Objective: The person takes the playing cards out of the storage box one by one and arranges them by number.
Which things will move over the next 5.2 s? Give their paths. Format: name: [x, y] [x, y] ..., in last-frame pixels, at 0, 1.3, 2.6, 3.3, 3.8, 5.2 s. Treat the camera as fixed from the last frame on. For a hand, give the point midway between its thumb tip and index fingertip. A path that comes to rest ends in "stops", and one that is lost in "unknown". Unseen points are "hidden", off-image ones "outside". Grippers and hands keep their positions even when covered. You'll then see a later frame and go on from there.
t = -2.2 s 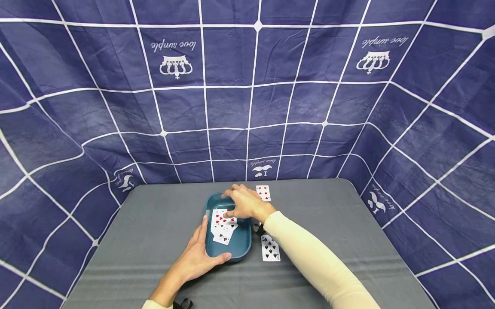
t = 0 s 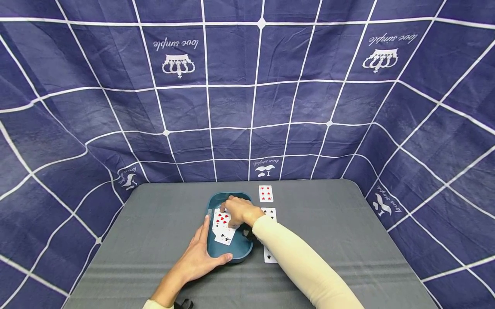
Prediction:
seven of hearts playing card: [222, 218] [223, 215] [228, 209] [245, 205] [257, 205] [282, 210]
right hand: [221, 222] [218, 223] [219, 213] [234, 207] [243, 207] [273, 213]

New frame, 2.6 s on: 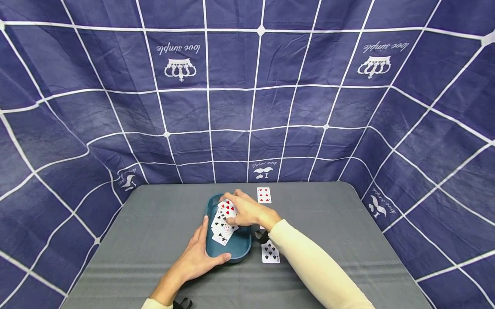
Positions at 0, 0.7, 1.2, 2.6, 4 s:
seven of hearts playing card: [227, 209] [244, 205] [255, 205] [280, 211] [288, 218]
right hand: [219, 214] [233, 207] [242, 208] [271, 214] [280, 224]

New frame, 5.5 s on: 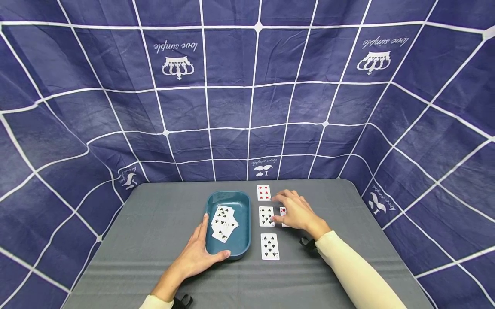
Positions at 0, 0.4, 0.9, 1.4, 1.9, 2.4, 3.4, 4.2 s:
seven of spades playing card: [223, 215] [223, 215] [223, 215] [223, 215] [221, 216] [221, 216] [221, 213] [231, 210]
right hand: [269, 211] [246, 210] [222, 214] [211, 216] [212, 221] [213, 221] [214, 218] [221, 215]

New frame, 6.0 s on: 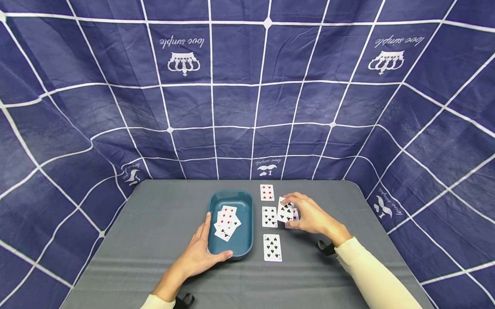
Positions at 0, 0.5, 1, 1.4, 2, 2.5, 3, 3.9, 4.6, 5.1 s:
seven of spades playing card: [286, 209] [304, 213] [313, 216] stops
right hand: [283, 216] [301, 219] [310, 223] [315, 225] [314, 226] [313, 226] [311, 225] [294, 213] [264, 210] [240, 211]

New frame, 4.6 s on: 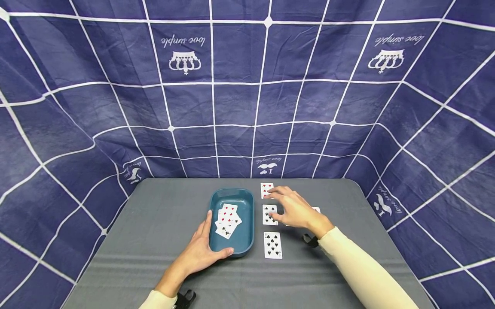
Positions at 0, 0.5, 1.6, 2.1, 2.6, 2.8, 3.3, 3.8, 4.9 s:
right hand: [265, 208] [241, 209] [217, 214] [220, 219] [220, 219] [220, 219] [219, 218] [220, 218] [228, 211]

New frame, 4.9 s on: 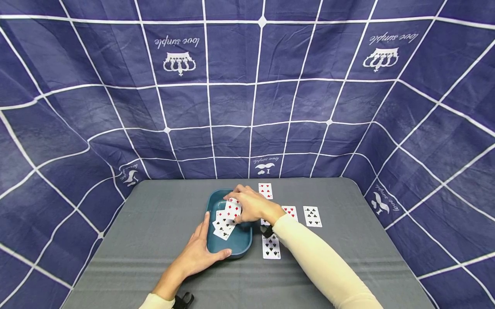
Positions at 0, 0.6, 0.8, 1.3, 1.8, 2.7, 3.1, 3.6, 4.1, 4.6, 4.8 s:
six of diamonds playing card: [233, 209] [243, 203] [248, 201] [259, 196] [273, 193] [285, 191] stops
right hand: [225, 212] [238, 205] [243, 203] [256, 200] [271, 196] [282, 196] [284, 197] [285, 197] [282, 193] [276, 191] [270, 193]

